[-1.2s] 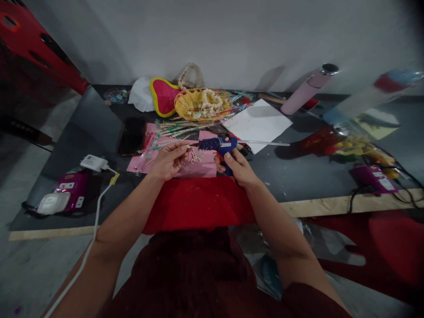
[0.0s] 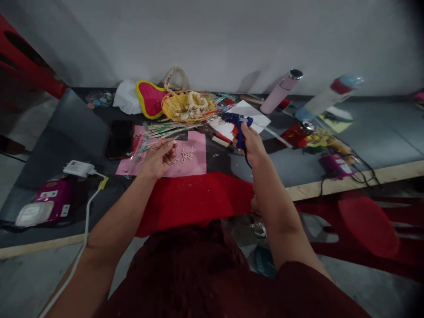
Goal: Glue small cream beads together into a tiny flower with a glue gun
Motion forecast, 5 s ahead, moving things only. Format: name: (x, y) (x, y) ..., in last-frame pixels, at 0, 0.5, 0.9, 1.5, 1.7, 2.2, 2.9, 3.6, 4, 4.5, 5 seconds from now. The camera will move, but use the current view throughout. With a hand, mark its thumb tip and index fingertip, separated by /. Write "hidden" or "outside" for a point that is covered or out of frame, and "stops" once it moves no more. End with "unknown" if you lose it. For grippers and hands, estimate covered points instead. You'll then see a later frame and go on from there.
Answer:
tiny cream bead flower: (175, 142) (174, 143) (170, 140) (180, 148) (183, 151) (187, 154) (188, 155) (186, 163) (189, 157) stops
left hand: (174, 144)/(173, 141) (173, 144)/(172, 141) (169, 142)/(169, 139) (180, 150)/(180, 147) (182, 151)/(183, 149) (186, 155)/(187, 152) (187, 156)/(187, 153) (188, 161)/(190, 148) (187, 158)/(189, 154) (187, 160)/(187, 162) (186, 158)/(187, 159)
right hand: (243, 122)/(237, 130) (238, 130)/(240, 125) (191, 144)/(188, 143) (193, 148)/(192, 150) (194, 155)/(191, 155) (194, 156)/(190, 155) (193, 157)/(191, 156) (190, 165)/(183, 158) (191, 162)/(188, 157) (190, 164)/(186, 158) (189, 166)/(186, 153)

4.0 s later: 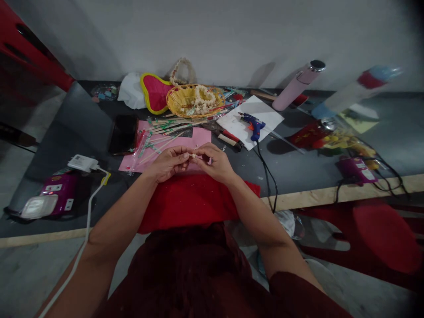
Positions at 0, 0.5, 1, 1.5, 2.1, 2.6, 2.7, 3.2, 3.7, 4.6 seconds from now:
blue hot glue gun: (254, 123) (254, 123) (254, 123) (254, 123) (257, 122) (217, 136) (218, 138) (216, 142) stops
tiny cream bead flower: (193, 155) (191, 157) (192, 156) (183, 149) (179, 144) stops
left hand: (190, 157)/(193, 152) (191, 158)/(190, 161) (190, 157)/(191, 158) (182, 150)/(184, 151) (177, 146)/(179, 145) stops
right hand: (194, 161)/(192, 155) (193, 163)/(190, 156) (193, 165)/(190, 151) (227, 137)/(227, 128) (259, 127)/(260, 132) (221, 147)/(218, 142) (222, 148)/(218, 145) (220, 152)/(216, 149) (218, 154)/(214, 150) (218, 154)/(214, 149)

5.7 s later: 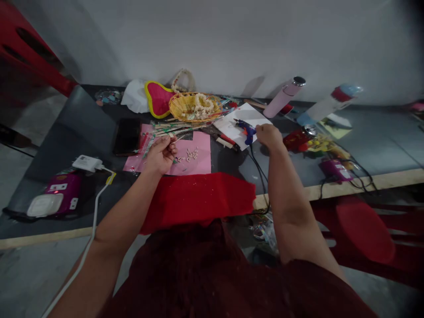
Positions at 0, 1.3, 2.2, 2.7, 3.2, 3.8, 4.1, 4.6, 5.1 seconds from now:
blue hot glue gun: (248, 130) (248, 130) (248, 130) (248, 130) (248, 130) (248, 130) (248, 130) (242, 130) (234, 130)
tiny cream bead flower: (172, 135) (189, 148) (191, 150) (191, 152) (193, 153) (188, 148) (186, 144) stops
left hand: (171, 137)/(170, 137) (189, 148)/(189, 149) (190, 151)/(189, 154) (191, 153)/(190, 155) (192, 154)/(191, 154) (188, 148)/(187, 149) (185, 145)/(184, 146) stops
right hand: (256, 125)/(253, 130) (197, 151)/(194, 151) (196, 153)/(194, 154) (194, 158)/(192, 148) (193, 158)/(190, 153) (198, 153)/(198, 138) (238, 131)/(241, 127) unknown

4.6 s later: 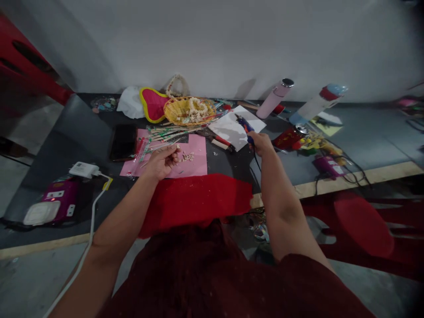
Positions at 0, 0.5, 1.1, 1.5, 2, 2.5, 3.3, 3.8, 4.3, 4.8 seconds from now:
blue hot glue gun: (234, 130) (225, 132) (209, 144) (208, 145) (208, 145) (206, 146) (237, 134) stops
tiny cream bead flower: (178, 145) (178, 146) (177, 145) (177, 146) (178, 146) (177, 145) (172, 142) (171, 141) (178, 146) (184, 151)
left hand: (177, 147)/(178, 148) (177, 148)/(178, 149) (177, 147)/(177, 148) (178, 147)/(177, 149) (177, 148)/(177, 149) (176, 147)/(175, 149) (172, 144)/(170, 145) (171, 143)/(169, 145) (177, 147)/(178, 149) (185, 152)/(184, 154)

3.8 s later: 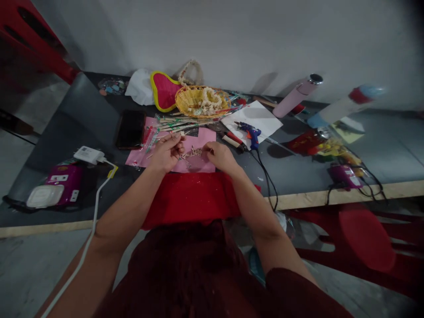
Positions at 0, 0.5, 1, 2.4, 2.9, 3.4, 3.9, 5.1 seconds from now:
tiny cream bead flower: (182, 133) (189, 139) (195, 146) (199, 149) stops
left hand: (182, 136)/(180, 138) (188, 141)/(189, 142) (196, 147)/(195, 149) (198, 149)/(197, 152) stops
right hand: (209, 152)/(203, 151) (205, 153)/(202, 151) (204, 148)/(199, 147) (201, 154)/(197, 148) stops

